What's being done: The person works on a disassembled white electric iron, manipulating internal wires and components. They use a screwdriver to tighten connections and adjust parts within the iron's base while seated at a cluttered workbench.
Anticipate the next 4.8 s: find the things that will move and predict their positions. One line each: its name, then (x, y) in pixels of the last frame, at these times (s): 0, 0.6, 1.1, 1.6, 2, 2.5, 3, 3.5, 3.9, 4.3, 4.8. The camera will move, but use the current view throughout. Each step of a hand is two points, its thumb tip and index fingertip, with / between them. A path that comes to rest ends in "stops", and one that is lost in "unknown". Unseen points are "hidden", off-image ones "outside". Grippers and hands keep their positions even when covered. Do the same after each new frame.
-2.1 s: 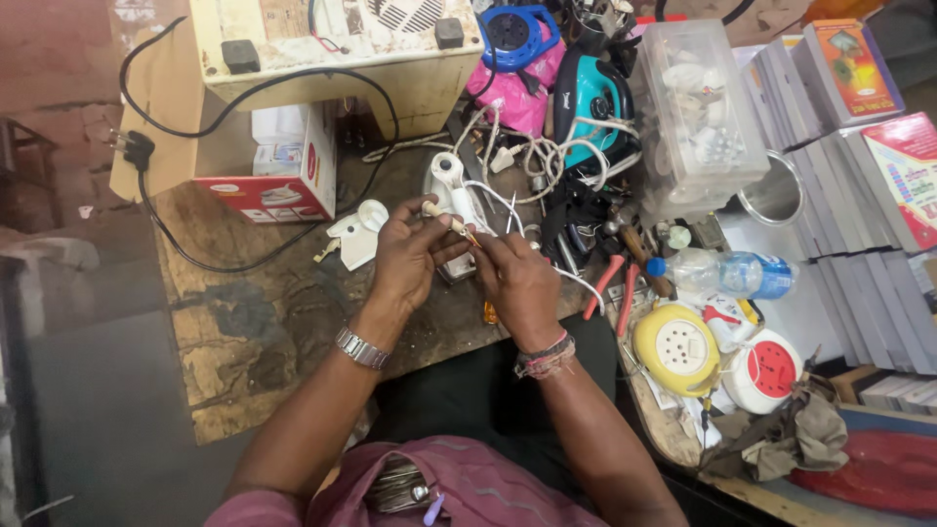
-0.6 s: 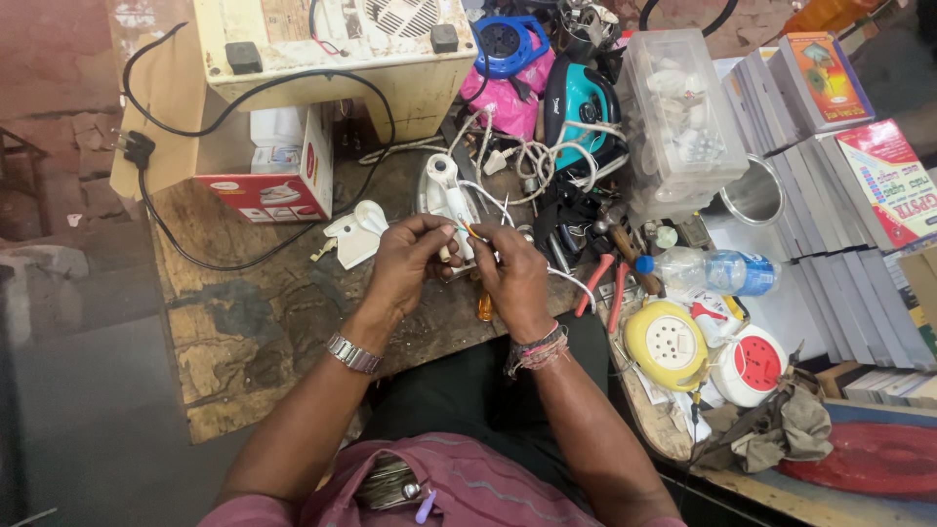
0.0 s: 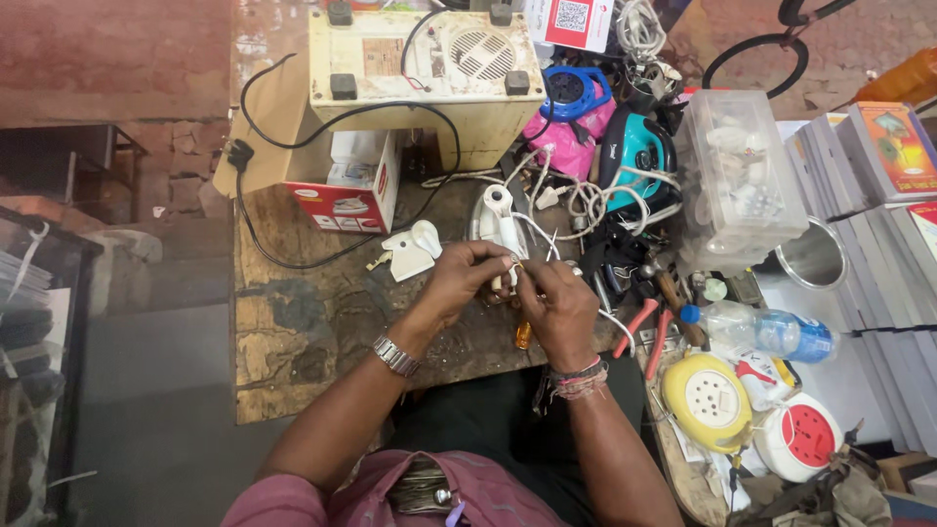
white power cord with cream sleeve and coloured wire ends: (512, 269) (500, 251) (501, 251) (496, 250) (495, 251) (497, 248) (498, 253) (497, 246) (499, 245) (494, 238) (500, 253)
left hand: (508, 260)/(514, 261) (484, 239)/(482, 233) (487, 239)/(484, 229) (481, 236)/(480, 226) (483, 240)/(480, 229) (486, 237)/(484, 227) (487, 240)/(484, 226) (485, 233)/(483, 217) (487, 234)/(486, 218) (481, 230)/(480, 217) (491, 245)/(486, 227)
right hand: (524, 273)/(525, 265) (517, 273)/(521, 264) (517, 270)/(520, 262) (512, 271)/(511, 252) (509, 270)/(511, 257) (512, 270)/(514, 255) (512, 272)/(514, 262) (512, 265)/(513, 257) (510, 259)/(517, 249) (508, 262)/(509, 243) (507, 294)/(545, 248)

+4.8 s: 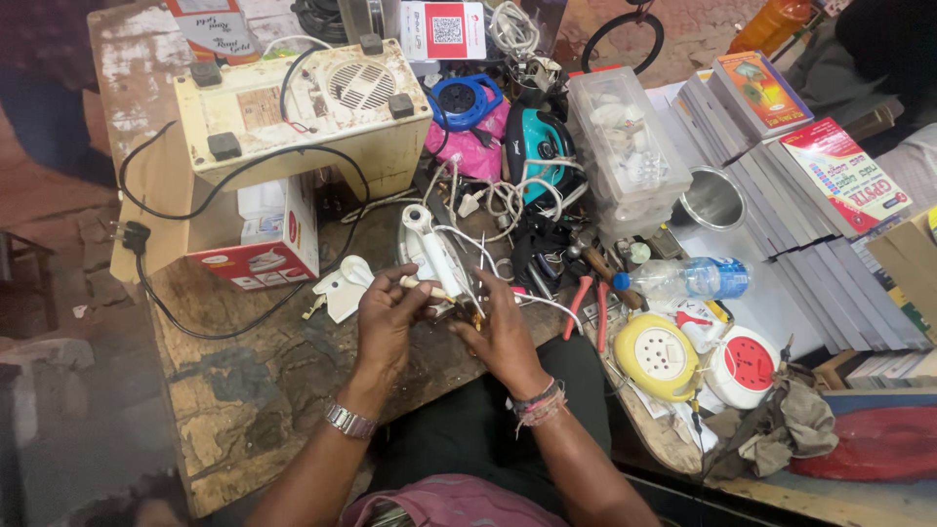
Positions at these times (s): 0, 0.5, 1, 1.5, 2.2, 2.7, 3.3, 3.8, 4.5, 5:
white power cord with cream sleeve and coloured wire ends: (438, 291) (439, 309) (440, 303) (418, 289) (449, 299) (472, 317) (504, 312) (513, 311) stops
orange-handled screwdriver: (476, 324) (476, 324) (476, 324) (476, 324) (476, 324) (476, 324) (476, 324) (476, 324) (470, 315) (499, 287)
left hand: (426, 285)/(417, 267) (433, 307)/(411, 279) (425, 299)/(425, 294) (401, 282)/(407, 286) (445, 296)/(447, 292) (443, 319)/(450, 313) outside/(432, 489) outside/(453, 489) (481, 346)/(466, 347) (509, 319)/(512, 303)
right hand: (455, 331)/(480, 276) (472, 336)/(471, 305) (461, 329)/(477, 297) (458, 327)/(464, 302) (453, 313)/(466, 272) (493, 329)/(477, 310) (503, 321)/(508, 309) (514, 319)/(518, 308) stops

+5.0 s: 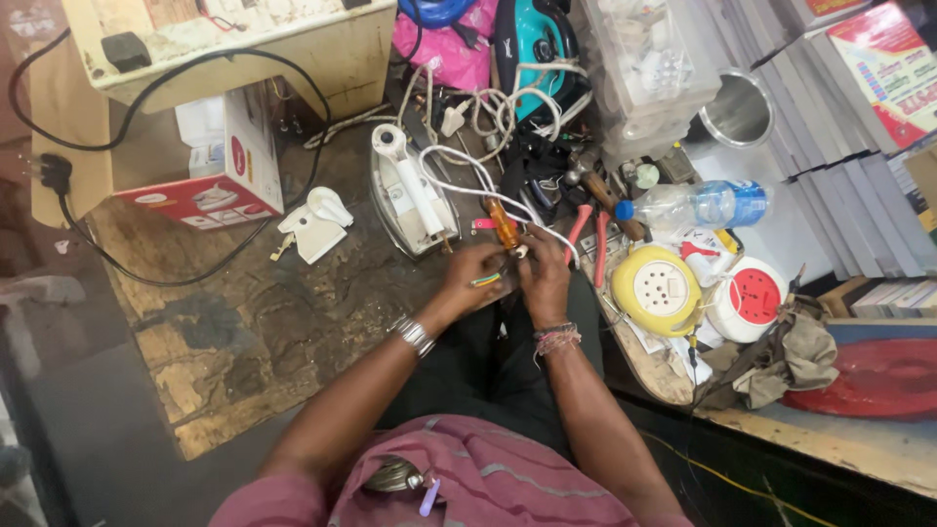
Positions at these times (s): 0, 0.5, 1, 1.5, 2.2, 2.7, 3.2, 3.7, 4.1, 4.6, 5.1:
white power cord with cream sleeve and coloured wire ends: (521, 252) (527, 230) (515, 237) (509, 251) (514, 237) stops
white electric iron: (410, 192) (416, 186) (398, 180) (395, 190) (376, 184) stops
orange-handled screwdriver: (499, 220) (492, 199) stops
left hand: (511, 257)/(514, 239) (436, 197)/(407, 176) (409, 181)/(385, 152) (406, 187)/(380, 161) (444, 307)/(434, 274) (433, 291)/(424, 265) (430, 287)/(423, 262) (433, 285)/(425, 260) (446, 309)/(444, 286) (449, 319)/(448, 297) (400, 236)/(374, 200)
right hand: (521, 256)/(523, 236) (528, 236)/(531, 216) (522, 246)/(519, 229) (525, 256)/(522, 253) (448, 220)/(452, 212) (440, 201)/(440, 190) (424, 195)/(424, 189) (461, 181)/(451, 167) (401, 246)/(400, 236) (425, 263)/(422, 251) (476, 267)/(475, 259)

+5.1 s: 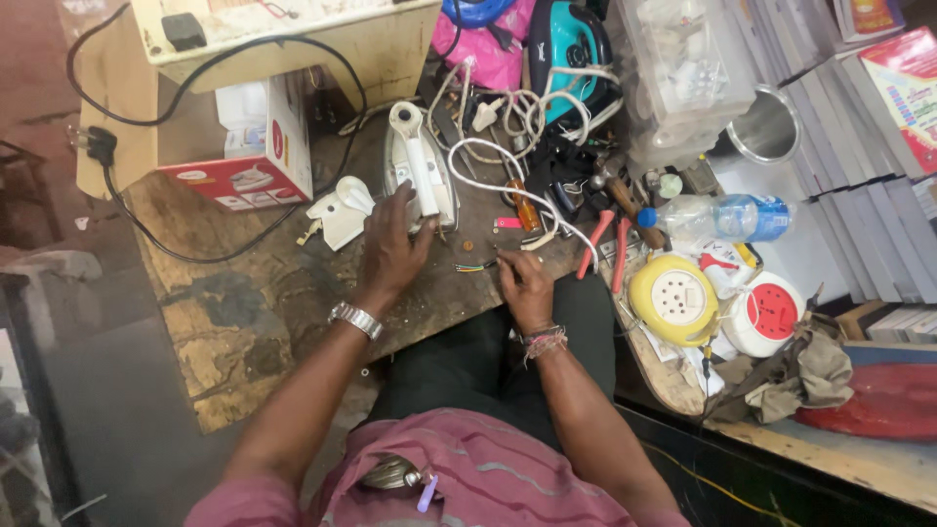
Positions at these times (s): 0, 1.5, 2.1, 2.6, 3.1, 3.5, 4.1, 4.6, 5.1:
left hand: (430, 224)/(408, 185) (459, 237)/(448, 195) (460, 236)/(449, 195) (463, 240)/(449, 194) (353, 231)/(340, 222) (398, 240)/(389, 233) (461, 224)/(443, 195) (422, 168)/(412, 132) (401, 152)/(417, 109)

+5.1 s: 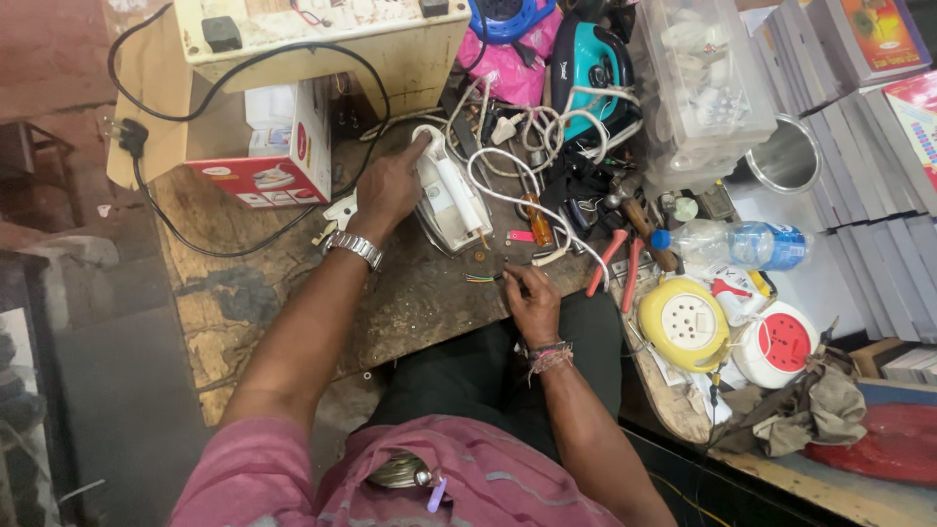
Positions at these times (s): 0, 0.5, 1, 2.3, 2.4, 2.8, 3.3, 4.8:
white power cord with cream sleeve and coloured wire ends: (548, 258) (548, 258) (548, 258) (548, 258) (548, 258) (548, 258) (548, 258) (513, 289)
left hand: (413, 166)/(432, 125) (445, 211)/(440, 210) (441, 276)/(439, 273) (475, 269)/(476, 245) (472, 265)/(473, 242) (469, 264)/(470, 237) (450, 268)/(448, 257) (460, 269)/(466, 263)
right hand: (508, 274)/(508, 266) (508, 274)/(508, 264) (505, 279)/(506, 270) (483, 251)/(478, 245) (479, 252)/(477, 243) (471, 255)/(471, 249) (507, 264)/(510, 250) (479, 301)/(485, 290)

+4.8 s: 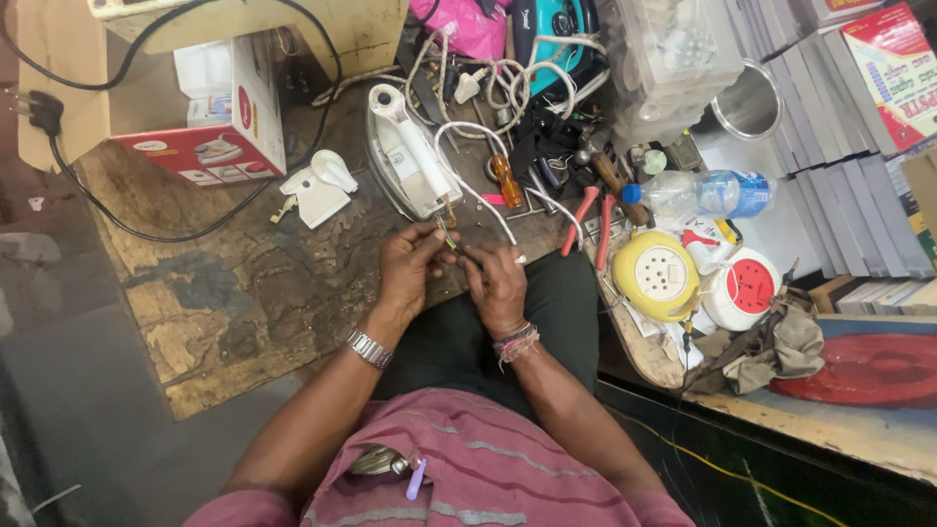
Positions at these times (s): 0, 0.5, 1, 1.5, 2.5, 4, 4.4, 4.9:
white power cord with cream sleeve and coloured wire ends: (498, 246) (471, 259) (408, 255) (420, 258) (442, 267) (437, 259) (455, 235) (455, 221)
left hand: (443, 228)/(448, 223) (419, 216)/(423, 213) (392, 233)/(393, 224) (415, 228)/(415, 224) (442, 216)/(443, 209) (456, 222)/(454, 223) (453, 231)/(452, 225) (449, 234)/(452, 220)
right hand: (463, 260)/(470, 249) (476, 272)/(477, 254) (501, 234)/(503, 221) (491, 226)/(493, 214) (483, 231)/(486, 225) (475, 223)/(474, 209) (469, 233)/(468, 220) (466, 227)/(468, 216)

